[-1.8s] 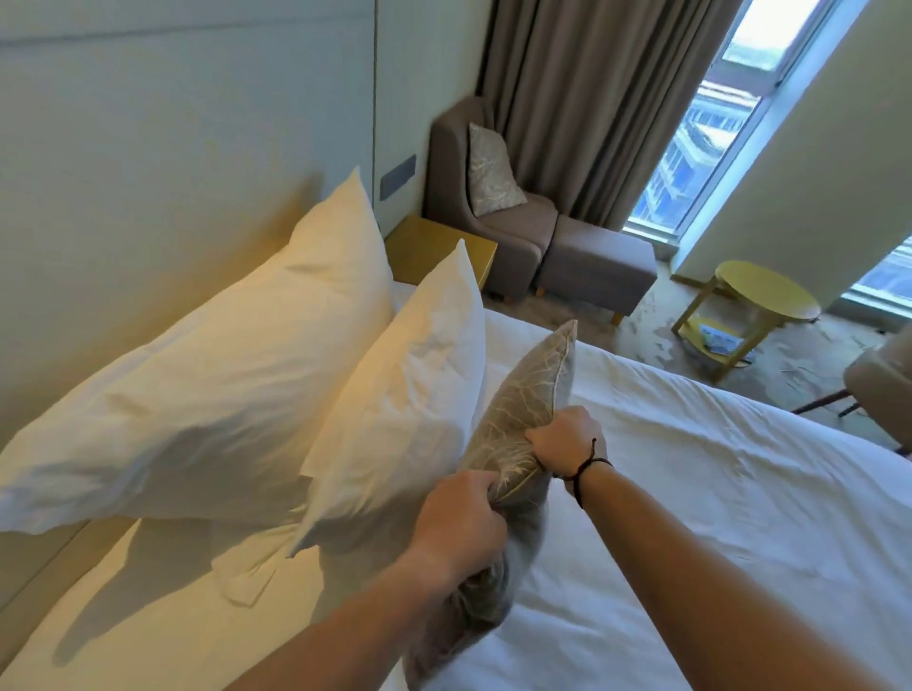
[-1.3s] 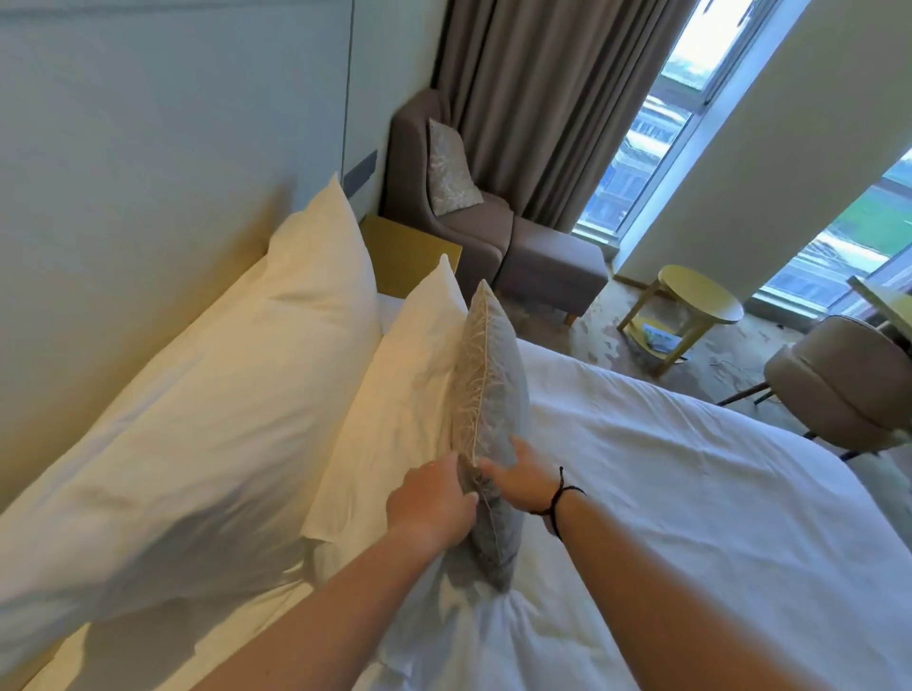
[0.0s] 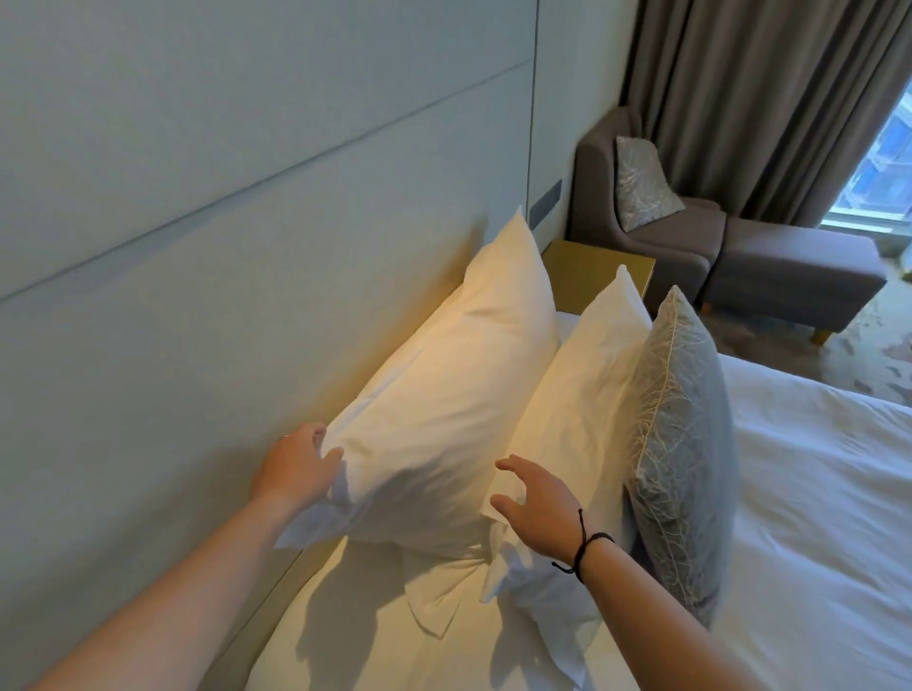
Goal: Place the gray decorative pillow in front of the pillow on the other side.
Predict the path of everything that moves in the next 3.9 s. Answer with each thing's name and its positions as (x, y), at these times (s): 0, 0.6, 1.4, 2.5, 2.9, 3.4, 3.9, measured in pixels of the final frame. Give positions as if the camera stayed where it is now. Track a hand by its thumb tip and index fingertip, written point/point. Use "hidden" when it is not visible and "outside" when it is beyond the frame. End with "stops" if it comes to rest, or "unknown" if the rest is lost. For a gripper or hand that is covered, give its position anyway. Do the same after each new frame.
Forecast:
large white pillow: (435, 406) (439, 394) (436, 396) (418, 404) (447, 385) (454, 355) (445, 367)
left hand: (341, 449)/(326, 434) (384, 424)/(361, 435) (392, 394)/(367, 401) (347, 380)/(330, 386) (449, 312)/(436, 326) (454, 239)/(457, 241) (450, 267)/(449, 253)
right hand: (491, 494)/(495, 459) (422, 440)/(454, 424) (435, 414)/(432, 412) (440, 387)/(476, 383) (474, 369)/(503, 364) (456, 369)/(491, 358) (438, 398)/(476, 387)

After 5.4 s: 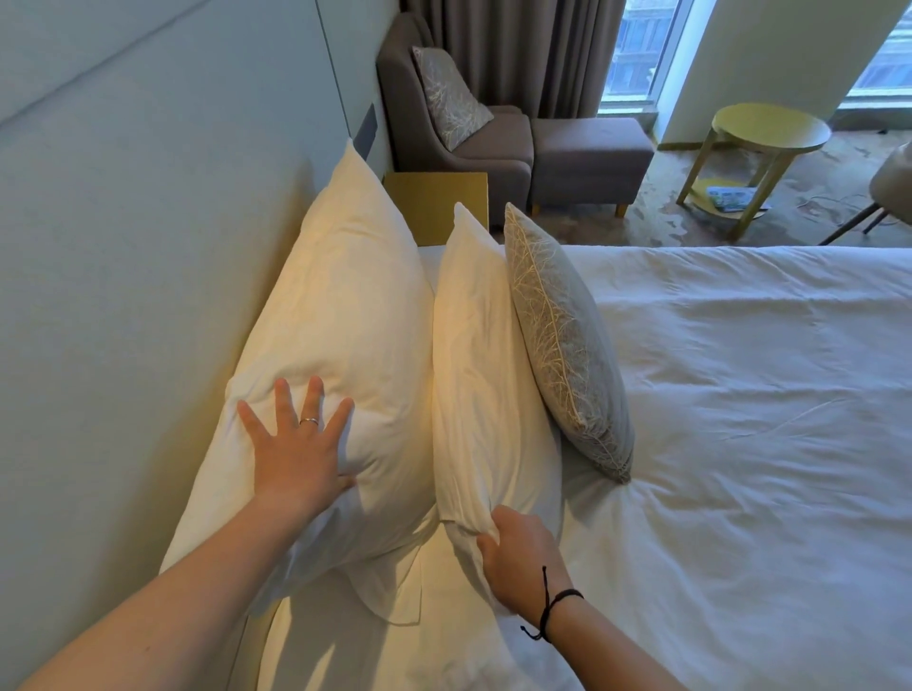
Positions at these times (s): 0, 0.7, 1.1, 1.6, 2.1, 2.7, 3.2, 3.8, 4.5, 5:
gray patterned decorative pillow: (567, 342) (567, 342) (567, 342) (567, 342) (567, 342) (562, 337) (559, 343) (554, 355) (552, 419) (488, 383)
large white pillow: (328, 385) (373, 313) stops
smaller white pillow: (492, 399) (491, 408) (485, 415) (475, 410) (461, 415) (483, 395) (476, 385) (499, 364) stops
left hand: (369, 466)/(345, 389) (468, 412)/(434, 406) (424, 360)/(420, 384) (429, 448)/(430, 463) (381, 521)/(365, 559) (452, 315)/(442, 307) (442, 260)/(441, 248) (543, 266)/(516, 278) (534, 356)/(508, 378) (479, 310)/(448, 333)
right hand: (483, 525)/(498, 544) (469, 487)/(481, 483) (480, 460)/(499, 427) (450, 470)/(472, 428) (433, 474)/(460, 428) (546, 380)/(568, 330) (537, 380)/(568, 334) (572, 384)/(561, 383) (595, 397)/(613, 396) (530, 364)/(534, 367)

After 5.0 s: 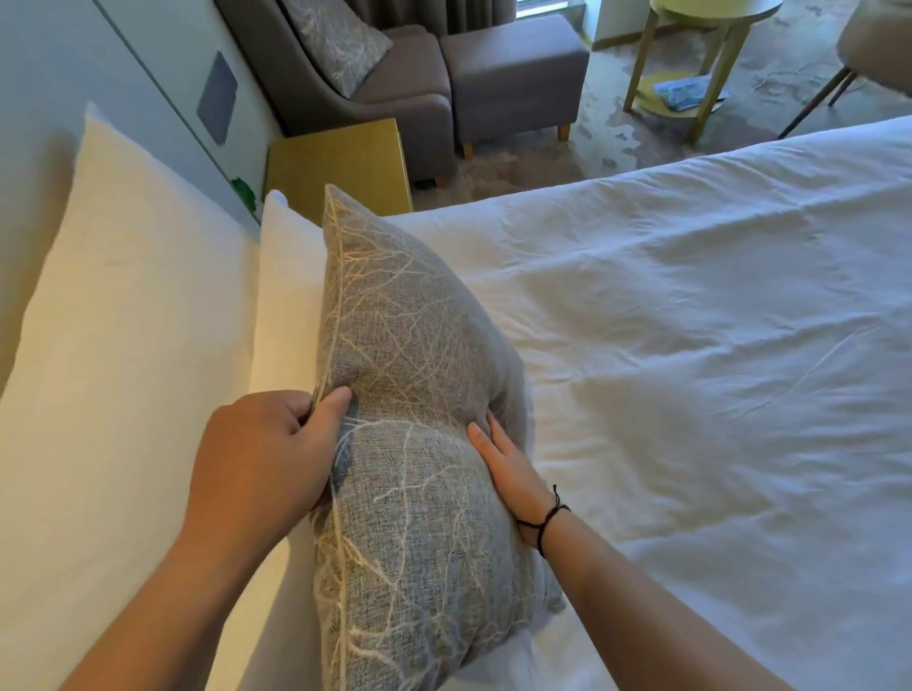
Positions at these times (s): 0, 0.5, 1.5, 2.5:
gray patterned decorative pillow: (420, 442) (467, 439) (465, 455) (460, 572)
large white pillow: (128, 413) (128, 413) (128, 413) (93, 619)
smaller white pillow: (285, 442) (285, 442) (323, 659) outside
left hand: (346, 388)/(289, 457) (385, 450)/(358, 466) outside outside
right hand: (466, 420)/(480, 402) (508, 421)/(520, 403) (410, 595)/(440, 467) outside/(476, 584)

